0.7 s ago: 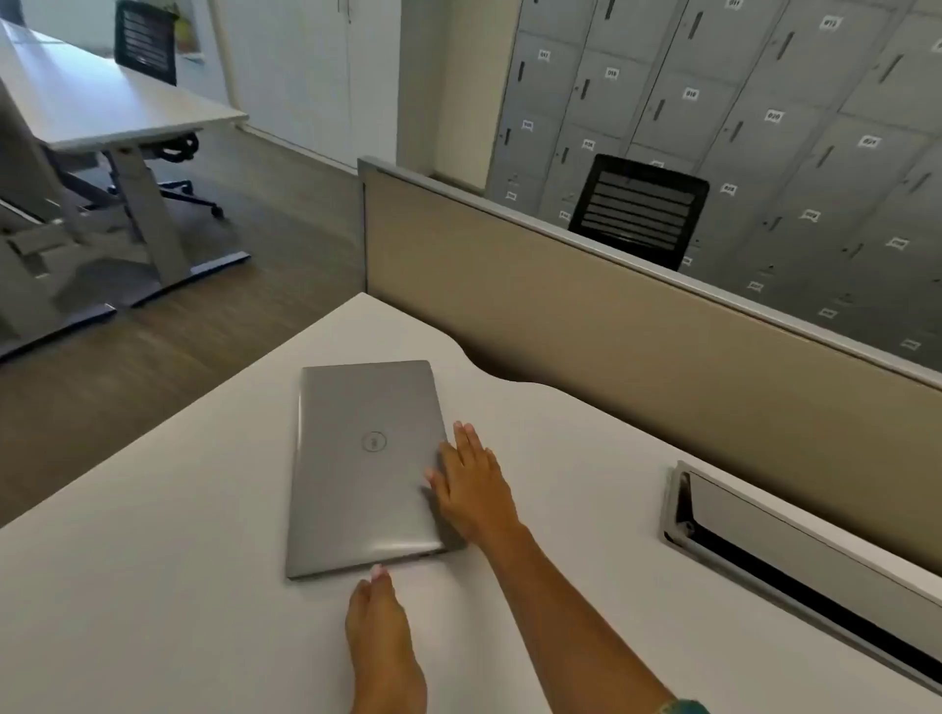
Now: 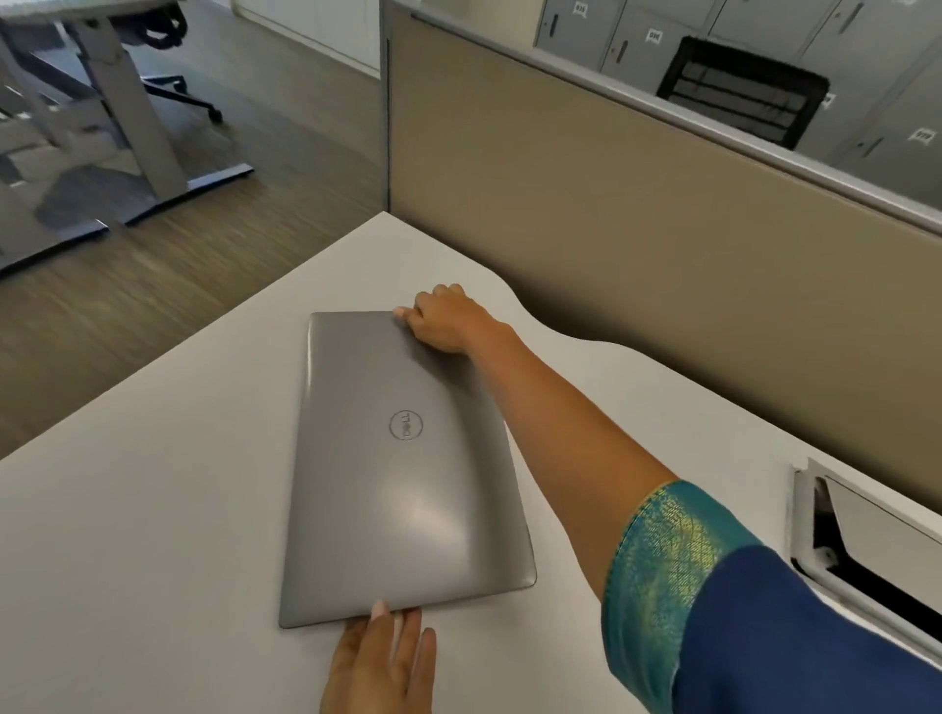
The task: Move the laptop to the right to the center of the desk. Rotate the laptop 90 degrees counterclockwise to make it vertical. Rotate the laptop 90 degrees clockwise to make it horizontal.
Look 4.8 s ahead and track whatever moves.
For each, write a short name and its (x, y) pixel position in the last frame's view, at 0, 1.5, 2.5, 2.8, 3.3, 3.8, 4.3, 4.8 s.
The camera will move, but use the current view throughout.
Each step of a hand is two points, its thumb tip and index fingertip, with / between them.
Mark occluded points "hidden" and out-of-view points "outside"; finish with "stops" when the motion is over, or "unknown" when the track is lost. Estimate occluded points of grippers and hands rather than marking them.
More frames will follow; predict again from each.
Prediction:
silver Dell laptop: (406, 434) outside outside outside outside outside outside outside
left hand: (372, 619)/(397, 584) outside outside outside outside outside outside outside
right hand: (405, 308)/(424, 309) outside outside outside outside outside outside outside

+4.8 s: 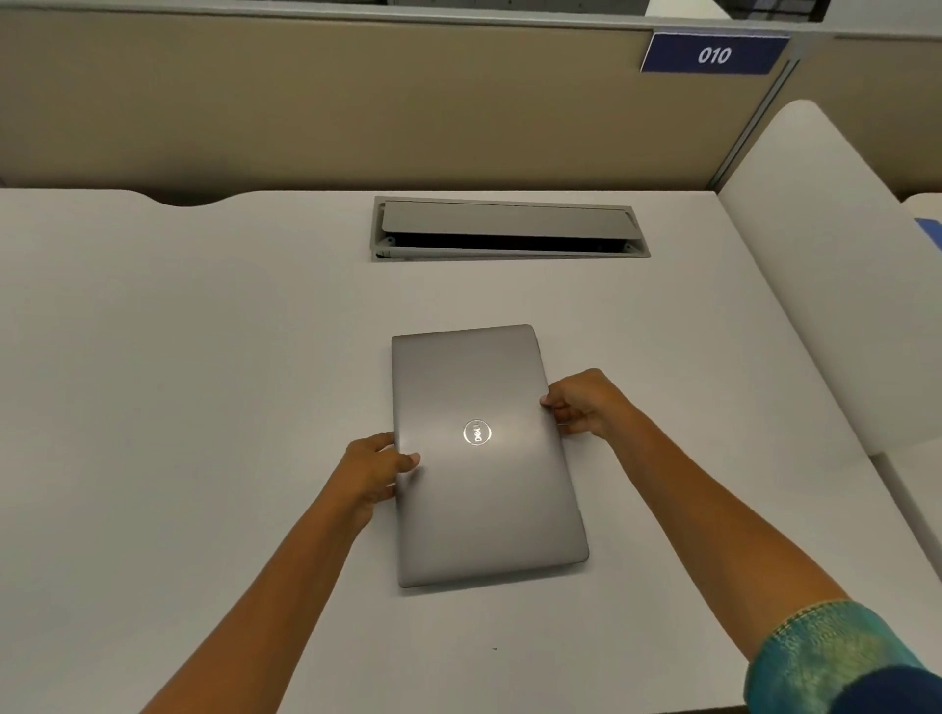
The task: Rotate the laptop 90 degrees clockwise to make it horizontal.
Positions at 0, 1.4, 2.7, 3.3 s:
silver Dell laptop: (478, 442) (490, 436) (497, 456) (496, 455)
left hand: (416, 459)/(397, 439) (441, 350)/(429, 343) (387, 460)/(373, 445) (391, 466)/(370, 446)
right hand: (545, 407)/(543, 402) (567, 509)/(569, 498) (603, 441)/(593, 423) (605, 443)/(594, 418)

